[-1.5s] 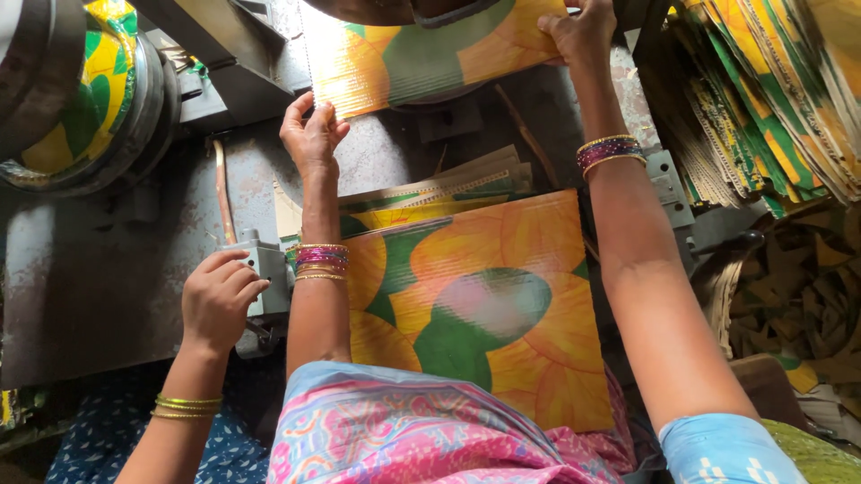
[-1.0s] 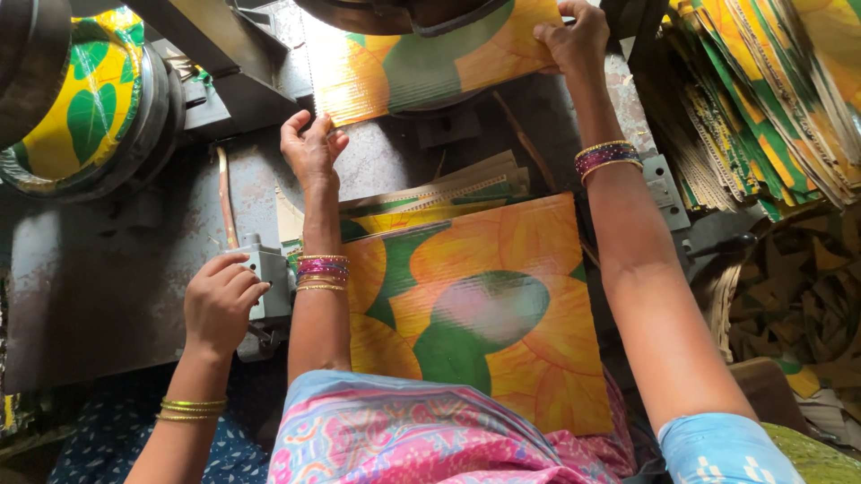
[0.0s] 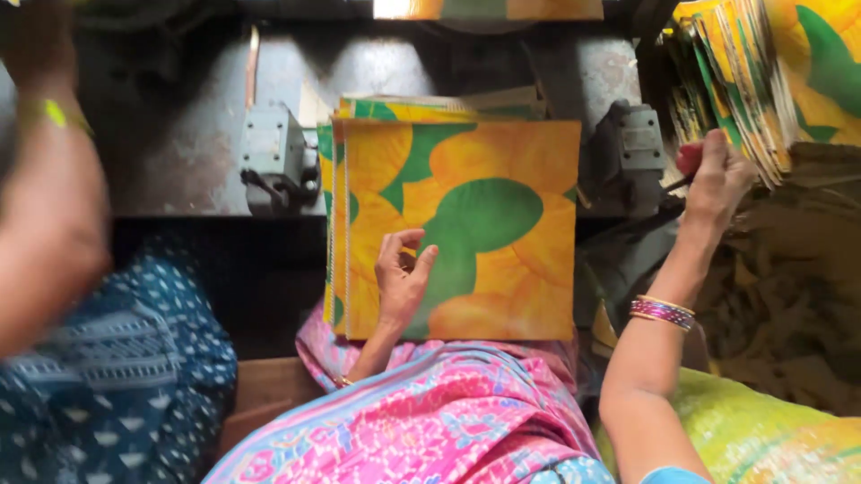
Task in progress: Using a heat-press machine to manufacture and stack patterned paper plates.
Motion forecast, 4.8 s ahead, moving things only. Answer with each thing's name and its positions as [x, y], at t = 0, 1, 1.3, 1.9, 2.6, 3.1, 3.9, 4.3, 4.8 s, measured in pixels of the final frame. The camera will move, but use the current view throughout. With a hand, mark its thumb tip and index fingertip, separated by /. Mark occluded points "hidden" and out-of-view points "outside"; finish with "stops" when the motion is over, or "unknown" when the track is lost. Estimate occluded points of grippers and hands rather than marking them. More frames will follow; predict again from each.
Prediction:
press control lever: [691, 161] [685, 224] [682, 224] [681, 224] [678, 228] [677, 227] [683, 177] [689, 205] [689, 205]
left hand: [432, 247]/[419, 233] [435, 279]/[426, 266] [421, 279]/[412, 268] [422, 279]/[411, 267] [260, 250]/[246, 262] [251, 272]/[272, 280] [214, 250]/[243, 272] [221, 255]/[250, 275] [214, 254]/[241, 273]
right hand: [718, 131]/[688, 150] [720, 209]/[682, 216] [714, 210]/[679, 217] [714, 208]/[676, 216] [709, 212]/[675, 221] [707, 212]/[672, 221] [679, 138]/[667, 155] [614, 162]/[616, 162] [582, 94]/[583, 85]

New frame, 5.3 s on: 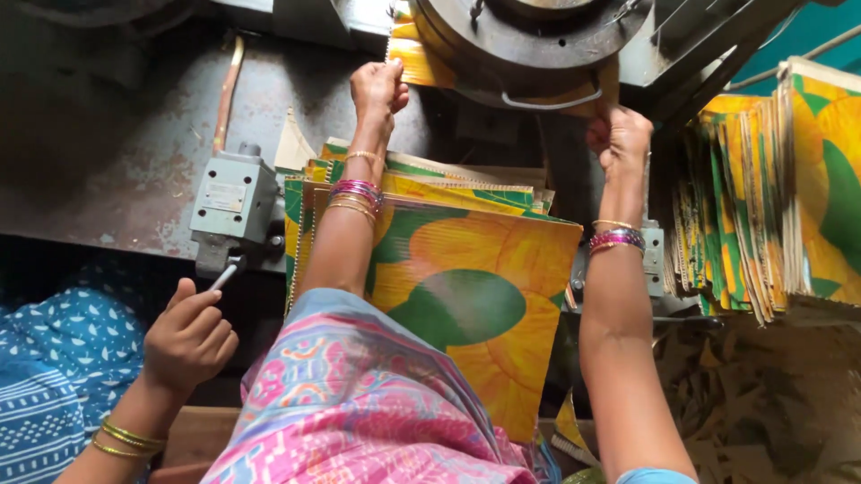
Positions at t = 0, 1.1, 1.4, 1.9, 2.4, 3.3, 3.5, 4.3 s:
press control lever: [708, 319] [708, 319] [708, 319] [710, 306] [712, 296] [712, 288] [709, 287] [726, 297]
yellow paper trim scrap: [504, 83] [502, 333] outside hidden hidden hidden hidden hidden
left hand: [248, 306]/[227, 287] [422, 315]/[430, 311] [491, 406]/[503, 357] [470, 396]/[471, 363] [488, 419]/[489, 386] [485, 418]/[482, 379] [483, 417]/[481, 378] [478, 417]/[473, 378]
right hand: [606, 100]/[604, 105] [552, 383]/[566, 368] outside [728, 295]/[760, 291] [699, 241]/[691, 254] [689, 232]/[682, 242] [687, 233]/[679, 242] [693, 237]/[693, 238]

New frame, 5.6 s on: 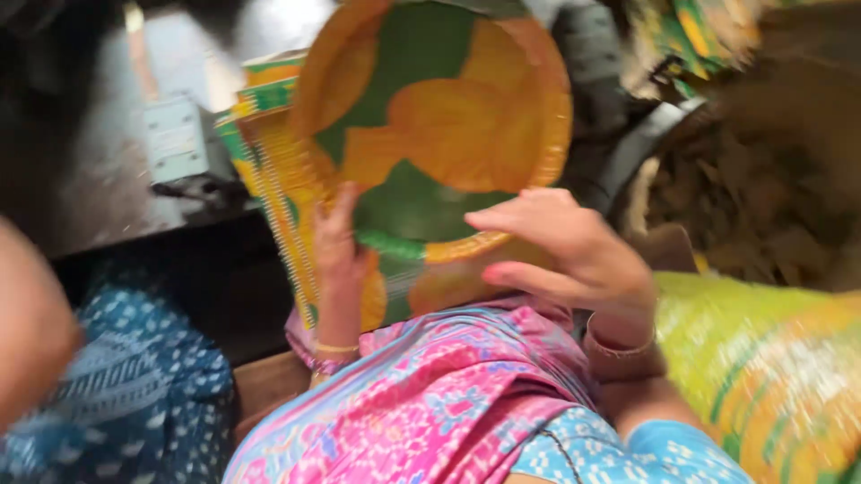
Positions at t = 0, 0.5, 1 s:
yellow-green patterned paper sheet / plate: [433, 128] [733, 95] outside
left hand: [351, 189]/[349, 180] outside outside
right hand: [490, 286]/[475, 231] [473, 347]/[452, 336] [500, 325]/[480, 319]

